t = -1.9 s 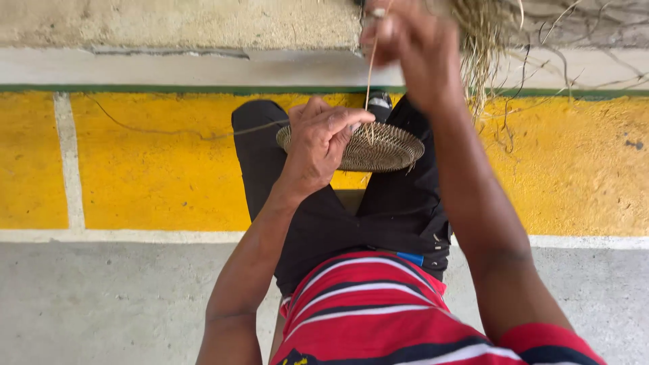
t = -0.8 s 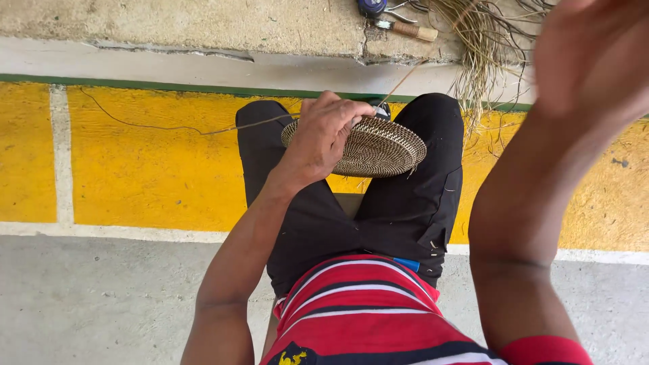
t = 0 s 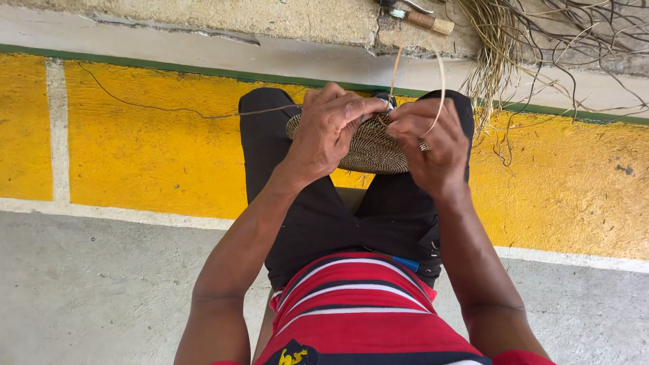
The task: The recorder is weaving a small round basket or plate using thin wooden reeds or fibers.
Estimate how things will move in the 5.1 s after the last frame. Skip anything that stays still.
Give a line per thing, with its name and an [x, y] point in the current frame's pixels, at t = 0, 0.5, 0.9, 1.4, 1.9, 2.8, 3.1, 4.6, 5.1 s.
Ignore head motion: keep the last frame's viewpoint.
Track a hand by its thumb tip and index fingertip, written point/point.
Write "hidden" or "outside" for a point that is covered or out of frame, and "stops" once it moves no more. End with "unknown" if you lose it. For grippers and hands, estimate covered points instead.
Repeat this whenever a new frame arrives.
round woven reed plate: [357, 142] [369, 138] [364, 139] [370, 132] [368, 139] [361, 141] [370, 140] stops
thin pale weaving reed: [431, 46] [390, 164] [387, 143] hidden hidden [397, 134] [384, 162] hidden [417, 11]
left hand: [365, 119]/[384, 104] [368, 123]/[384, 112] [366, 119]/[382, 108] [363, 118]/[380, 111] [357, 114]/[376, 99] [362, 116]/[381, 102] [362, 120]/[380, 107] [358, 112]/[369, 100] [353, 110]/[372, 96]
right hand: [391, 127]/[397, 124] [382, 92]/[379, 87] [391, 98]/[381, 82] unknown

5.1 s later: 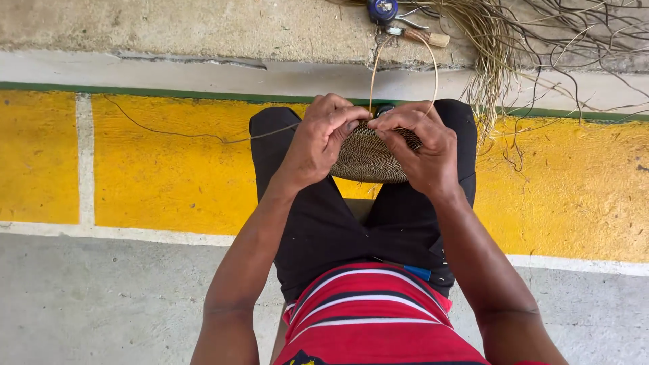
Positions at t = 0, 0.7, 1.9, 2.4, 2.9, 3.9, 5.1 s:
thin pale weaving reed: [404, 32] [375, 151] [407, 81] [394, 104] [406, 93] [439, 64] [388, 156]
left hand: [351, 126]/[368, 112] [360, 130]/[370, 116] [389, 133]/[405, 124] [387, 125]/[401, 120] [375, 121]/[388, 107] [366, 128]/[387, 117] [369, 135]/[389, 126]
right hand: [378, 132]/[381, 128] [375, 110]/[367, 99] [438, 27]/[419, 41] [407, 28]/[401, 42] unknown

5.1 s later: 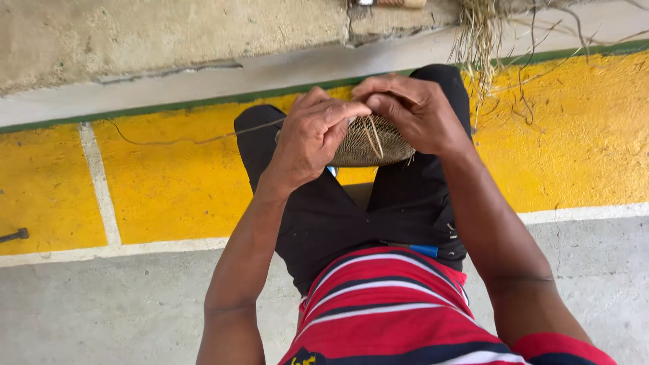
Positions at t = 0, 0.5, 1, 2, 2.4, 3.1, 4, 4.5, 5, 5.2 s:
thin pale weaving reed: [374, 137] [382, 102] [396, 42] [391, 162] [369, 142] [362, 69] [379, 7] [383, 24] [380, 118] [368, 176]
left hand: [350, 118]/[367, 106] [347, 116]/[362, 106] [340, 111]/[356, 97] [346, 119]/[360, 102] [347, 121]/[362, 108] [347, 118]/[363, 106] [342, 107]/[356, 93] [340, 112]/[360, 94] [347, 122]/[358, 106] [348, 150]/[362, 135]

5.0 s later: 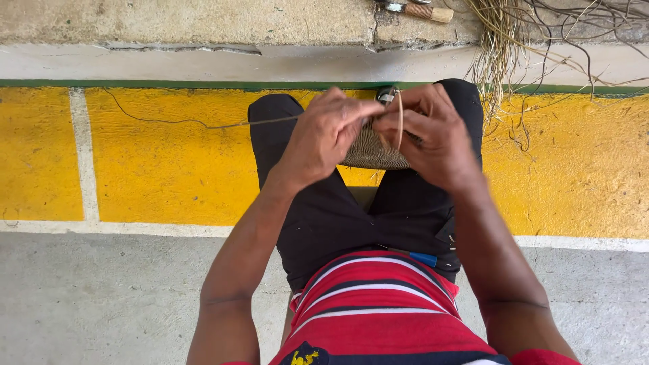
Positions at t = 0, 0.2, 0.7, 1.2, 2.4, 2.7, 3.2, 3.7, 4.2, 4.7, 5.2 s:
round woven reed plate: [365, 140] [369, 147] [374, 141] [381, 139] [366, 173] [373, 172] [365, 174] [361, 169] [366, 162] [367, 143] [368, 136]
thin pale weaving reed: [400, 122] [381, 178] [379, 141] [369, 83] [387, 126] [409, 94] [393, 96] [406, 89] [393, 96] [399, 110] [451, 97]
left hand: [366, 122]/[381, 107] [363, 150]/[382, 136] [364, 128]/[380, 118] [369, 128]/[386, 122] [357, 195]/[356, 178] [363, 202]/[372, 187] [338, 207]/[332, 191] [339, 181]/[328, 177] [380, 171]/[379, 159] [389, 126]/[389, 122] [384, 105]/[400, 96]
right hand: [389, 126]/[387, 118] [384, 125]/[379, 108] [391, 99]/[388, 68] outside [415, 193]/[411, 173] [400, 200]/[409, 194] [399, 202]/[398, 185] [398, 197]/[394, 188] [403, 170]/[410, 147] [404, 86]/[401, 87] [557, 125]/[535, 102]

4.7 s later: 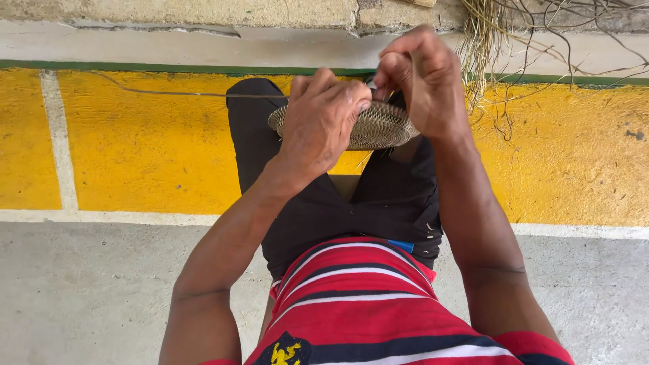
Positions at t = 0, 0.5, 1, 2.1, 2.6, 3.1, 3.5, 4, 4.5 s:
round woven reed plate: [345, 124] [345, 117] [343, 116] [352, 115] [356, 116] [363, 112] [366, 115] [357, 115] [359, 122]
thin pale weaving reed: [377, 89] [423, 69] [426, 20] [378, 102] [373, 50] [373, 53] [373, 56] [356, 60] [356, 71]
blue-handled awl: [396, 243] [396, 243] [396, 243] [396, 243] [396, 243] [396, 243] [397, 241] [398, 238] [381, 186]
left hand: [367, 106]/[366, 102] [362, 84]/[378, 74] [355, 81]/[377, 68] [360, 85]/[379, 80] [361, 91]/[382, 85] [363, 77]/[362, 67] [370, 95]/[367, 83] [366, 109]/[362, 96] [368, 129]/[367, 113]
right hand: [382, 62]/[378, 64] [530, 95]/[508, 70] [395, 92]/[404, 86] [380, 51]/[378, 49] outside/[391, 18] unknown

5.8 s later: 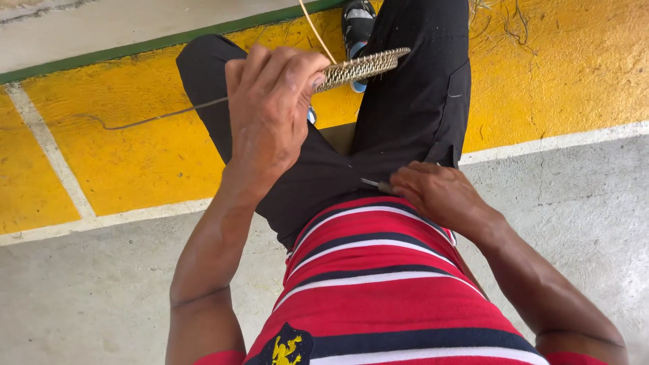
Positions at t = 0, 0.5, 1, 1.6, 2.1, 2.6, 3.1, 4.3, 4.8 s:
round woven reed plate: [330, 76] [321, 103] [317, 99] [313, 102] [309, 100] [309, 106] [310, 98] [311, 90] [312, 92]
thin pale weaving reed: [315, 32] [318, 10] [436, 37] [400, 17] [399, 25] [364, 128] [336, 92] outside [348, 36]
blue-handled awl: [387, 189] [399, 211] stops
left hand: [323, 78]/[325, 68] [328, 84]/[339, 71] [328, 82]/[338, 68] [324, 83]/[347, 60] [329, 84]/[349, 57] [326, 88]/[345, 69] [319, 87]/[336, 68] [314, 63]/[327, 44] [313, 64]/[330, 45]
right hand: [394, 191]/[396, 181] [356, 40]/[352, 48] outside/[394, 3] [357, 94]/[369, 88] [350, 86]/[356, 85] [358, 61]/[350, 58] [343, 34]/[331, 21] [350, 59]/[358, 33] [340, 67]/[345, 61]

